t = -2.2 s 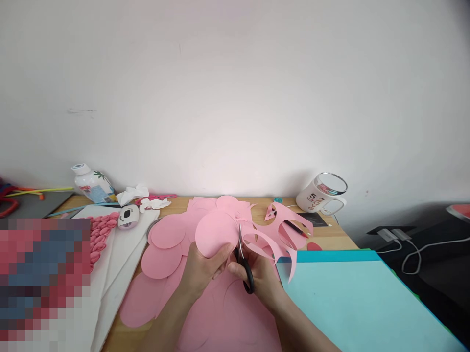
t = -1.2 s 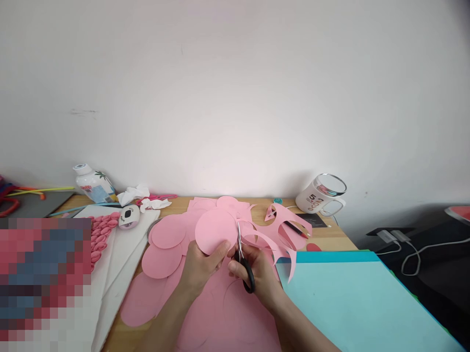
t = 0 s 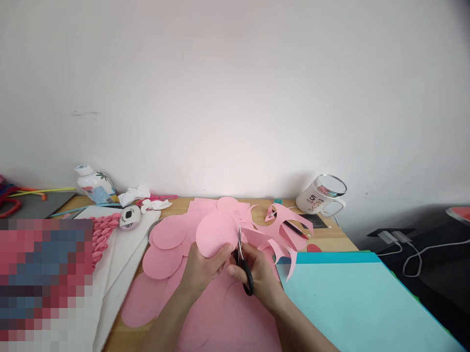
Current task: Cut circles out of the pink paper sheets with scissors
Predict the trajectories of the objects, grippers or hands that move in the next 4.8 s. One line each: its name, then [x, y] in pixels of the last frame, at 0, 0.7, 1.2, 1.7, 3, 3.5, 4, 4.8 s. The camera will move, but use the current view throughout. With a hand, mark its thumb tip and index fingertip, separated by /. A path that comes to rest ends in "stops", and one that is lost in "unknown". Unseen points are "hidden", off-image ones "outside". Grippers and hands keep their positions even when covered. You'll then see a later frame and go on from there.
right hand: [225, 272]/[236, 266] [227, 269]/[232, 265] [226, 264]/[231, 264] [226, 263]/[234, 270] [225, 267]/[233, 263] [229, 261]/[231, 262] [227, 261]/[232, 264] [225, 265]/[233, 268]

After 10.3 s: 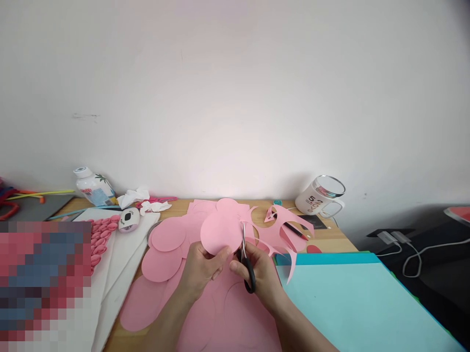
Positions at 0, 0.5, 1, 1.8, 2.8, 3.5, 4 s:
black-handled scissors: [247, 262] [247, 262] [247, 261] [248, 261] [251, 256] [260, 247] [260, 246]
pink paper circle: [221, 234] [221, 233] [222, 232] [221, 230] [222, 228] [210, 221] [187, 235]
left hand: [230, 248]/[216, 268] [230, 249]/[215, 266] [229, 250]/[214, 265] [229, 247]/[214, 261] [227, 246]/[214, 260] [218, 236]/[210, 252] [219, 239]/[218, 229]
right hand: [228, 265]/[235, 262] [229, 265]/[235, 260] [231, 260]/[233, 260] [230, 261]/[237, 265] [236, 251]/[241, 261] [247, 239]/[250, 239] [246, 242]/[247, 240]

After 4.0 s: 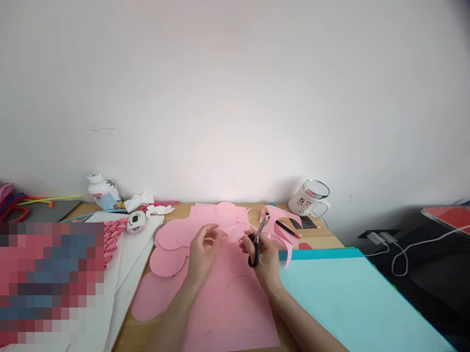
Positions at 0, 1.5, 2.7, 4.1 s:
black-handled scissors: [256, 242] [255, 241] [257, 246] [305, 290]
pink paper offcut with holes: [279, 231] [234, 256] [241, 270] [241, 300]
right hand: [244, 238]/[245, 237] [241, 242]/[248, 227] [243, 245]/[248, 240] [293, 243]/[291, 249]

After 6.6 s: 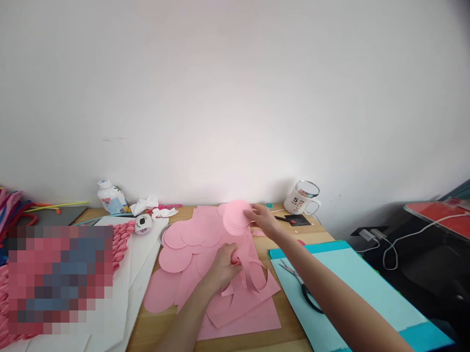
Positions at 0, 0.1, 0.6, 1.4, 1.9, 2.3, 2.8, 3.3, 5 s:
pink paper offcut with holes: [245, 286] [245, 286] [244, 288] [244, 285] [245, 285] [245, 285] [252, 288] [263, 316] [253, 311]
pink paper circle: [237, 215] [220, 222] [210, 229] hidden hidden hidden hidden hidden hidden
pink paper circle: [223, 209] [222, 209] [218, 206] [211, 202] [211, 226] [209, 229] hidden hidden hidden
left hand: [235, 267]/[231, 261] [236, 267]/[232, 261] [236, 269]/[233, 263] [237, 269]/[232, 263] [238, 269]/[235, 263] [238, 270]/[234, 264] [240, 277]/[242, 271] [258, 305]/[256, 293] [251, 286]/[258, 279]
right hand: [242, 211]/[240, 214] [227, 215]/[227, 215] unknown

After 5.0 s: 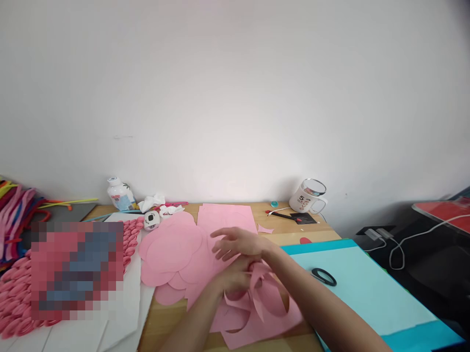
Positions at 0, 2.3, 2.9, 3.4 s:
pink paper sheet: [228, 223] [228, 223] [228, 223] [237, 251]
left hand: [258, 281]/[265, 274] [259, 270]/[263, 263] [249, 258]/[257, 250] [225, 233]/[222, 223]

